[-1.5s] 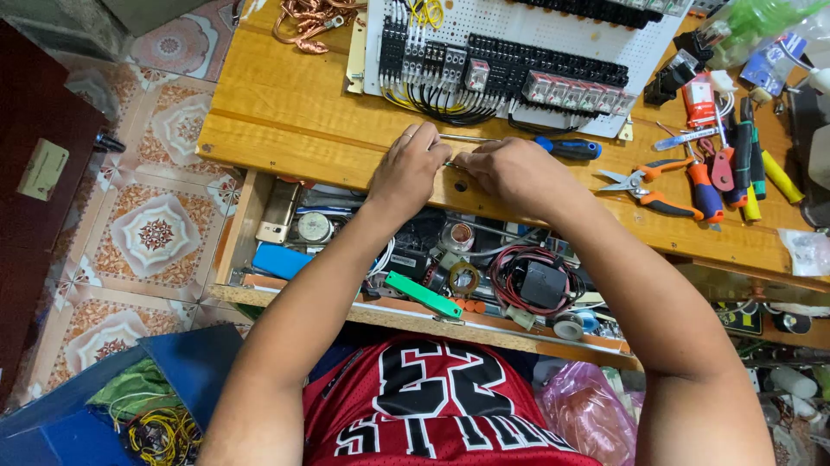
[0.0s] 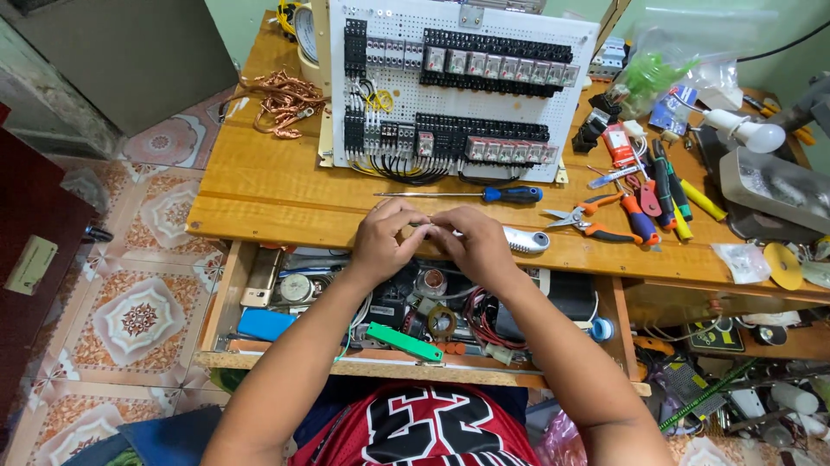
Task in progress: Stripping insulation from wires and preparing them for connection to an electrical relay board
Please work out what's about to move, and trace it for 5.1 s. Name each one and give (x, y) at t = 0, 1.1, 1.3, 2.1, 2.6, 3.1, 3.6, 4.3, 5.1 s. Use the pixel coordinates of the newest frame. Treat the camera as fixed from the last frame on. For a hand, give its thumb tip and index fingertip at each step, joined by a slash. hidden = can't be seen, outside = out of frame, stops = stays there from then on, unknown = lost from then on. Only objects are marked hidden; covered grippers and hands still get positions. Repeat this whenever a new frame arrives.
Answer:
thin green insulated wire: (367, 300) (387, 283) (368, 299) (367, 298) (364, 303) hidden hidden (406, 289) (414, 290)
right hand: (429, 230)/(427, 219) (431, 234)/(434, 234) (440, 227)/(440, 224) (437, 229)/(437, 225) (441, 226)/(440, 228) stops

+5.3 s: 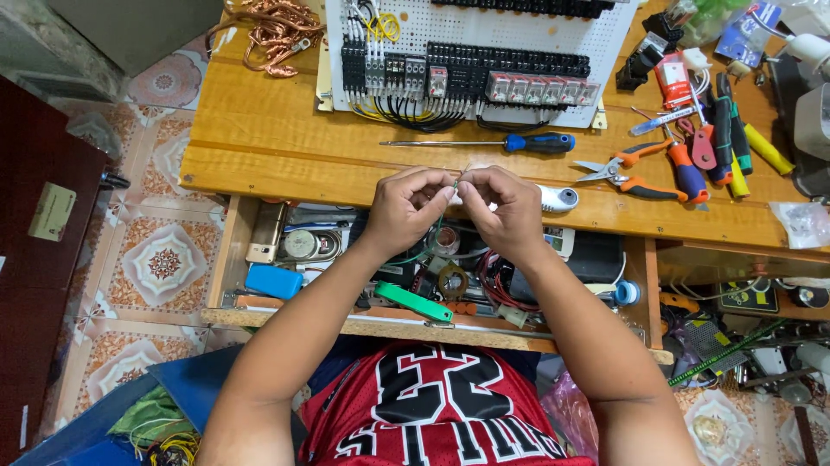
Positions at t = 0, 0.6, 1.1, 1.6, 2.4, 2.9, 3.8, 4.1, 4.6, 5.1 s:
thin green insulated wire: (423, 252) (425, 252) (419, 257) (415, 276) (424, 274) (413, 276) (417, 276) (418, 276) (421, 273) (416, 266)
right hand: (462, 182)/(461, 182) (465, 183)/(464, 188) (464, 182)/(459, 178) (456, 189)/(458, 189) (449, 193)/(450, 177) (448, 196)/(451, 193) (458, 195)/(456, 193) (461, 197)/(462, 199) (464, 187)/(460, 192) (457, 186)/(455, 179)

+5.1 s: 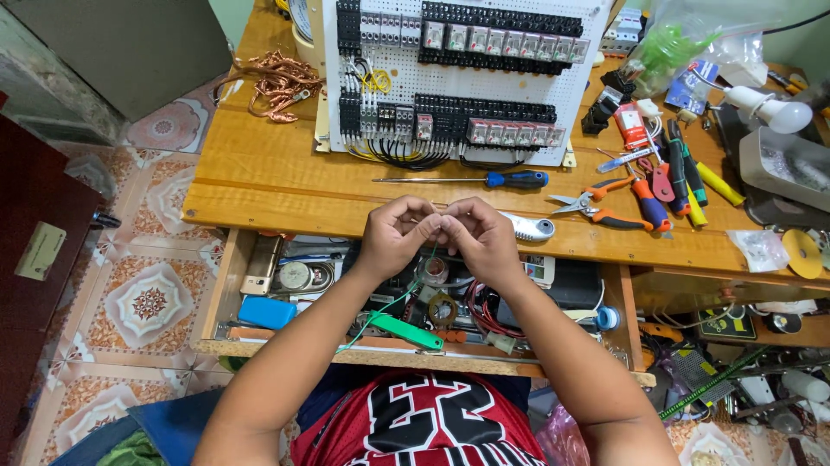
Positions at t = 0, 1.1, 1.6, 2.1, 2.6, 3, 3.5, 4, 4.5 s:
thin green insulated wire: (407, 293) (400, 273) (264, 297) (59, 342) (179, 299) (270, 266) (337, 272) (344, 266) (346, 274)
left hand: (437, 219)/(434, 216) (372, 173)/(373, 181) (151, 211)/(158, 204) (50, 290)/(49, 280) (236, 229)/(209, 205) (433, 203)/(436, 192) (463, 216)/(470, 216) (462, 212)/(467, 219) (466, 220)/(473, 226)
right hand: (444, 217)/(442, 211) (416, 263)/(419, 267) (307, 188)/(331, 197) (156, 139)/(145, 107) (242, 194)/(220, 179) (451, 190)/(448, 184) (485, 200)/(480, 202) (484, 198)/(478, 203) (479, 199)/(475, 207)

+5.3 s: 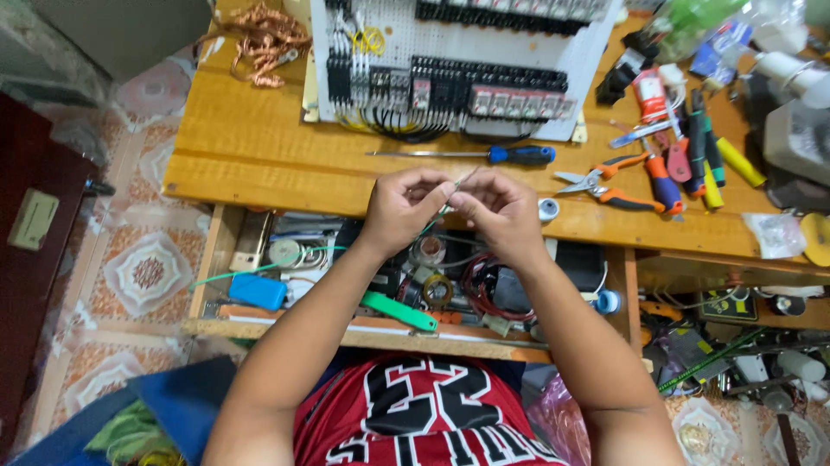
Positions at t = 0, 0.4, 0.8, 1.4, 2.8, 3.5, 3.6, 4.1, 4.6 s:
right hand: (452, 194)/(459, 181) (449, 200)/(451, 197) (456, 197)/(454, 202) (456, 193)/(457, 177) (463, 191)/(462, 191) (455, 194)/(456, 195) (454, 196)/(455, 198) (445, 185)/(445, 192) (440, 188)/(443, 167)

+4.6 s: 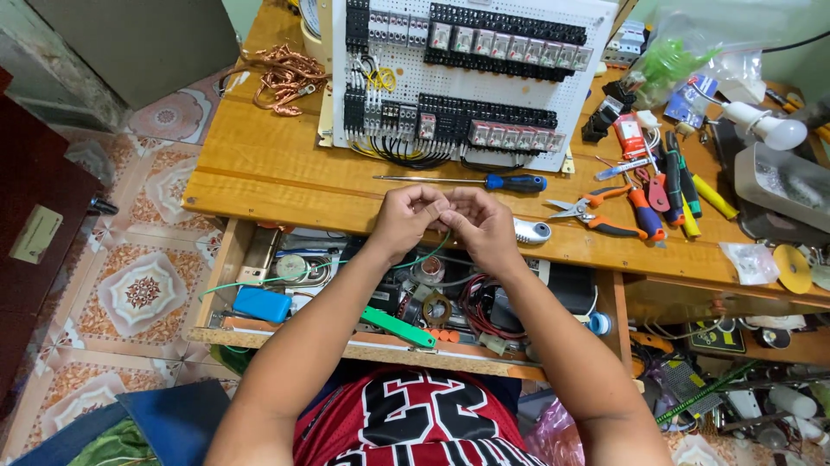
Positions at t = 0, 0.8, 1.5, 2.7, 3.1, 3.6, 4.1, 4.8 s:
left hand: (445, 199)/(445, 200) (432, 197)/(439, 202) (432, 184)/(433, 191) (406, 178)/(416, 182) (415, 173)/(421, 177) (426, 181)/(429, 184) (422, 182)/(423, 179) (418, 175)/(419, 183)
right hand: (443, 211)/(446, 191) (443, 206)/(443, 199) (439, 201)/(437, 204) (428, 213)/(429, 214) (435, 203)/(437, 204) (459, 166)/(457, 164) (435, 181)/(437, 172) (432, 193)/(427, 201)

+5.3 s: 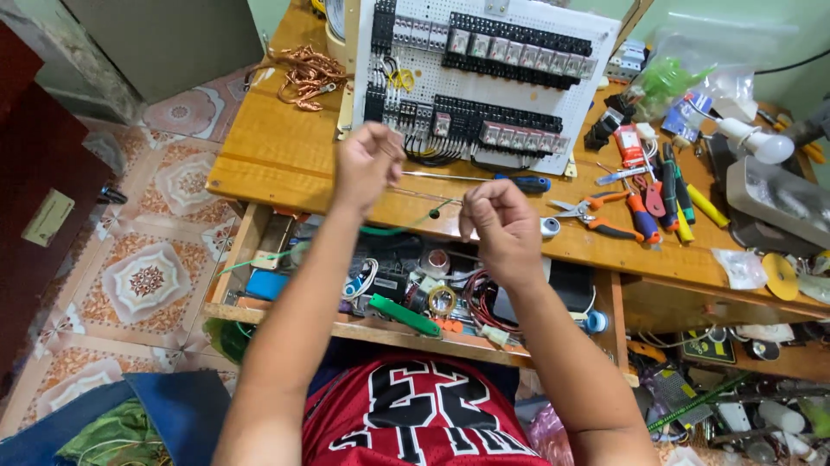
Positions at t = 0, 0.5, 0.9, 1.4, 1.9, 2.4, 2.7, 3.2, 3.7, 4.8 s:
thin green insulated wire: (363, 230) (359, 228) (365, 222) (366, 227) (371, 240) (342, 247) (263, 277) (427, 126) (491, 118) (557, 131)
left hand: (397, 133)/(394, 141) (220, 80)/(216, 88) (220, 27)/(216, 12) (514, 223)/(515, 224) (531, 229)/(535, 226) (557, 180)/(565, 167) (530, 104)/(518, 97) outside (292, 78)/(280, 74) (385, 182)/(386, 176)
right hand: (478, 199)/(477, 200) (517, 196)/(520, 199) (514, 199)/(514, 199) (543, 208)/(542, 212) (573, 213)/(572, 221) (533, 191)/(486, 173) (479, 242)/(477, 173) (568, 223)/(548, 237) (702, 136)/(699, 137) (402, 190)/(397, 183)

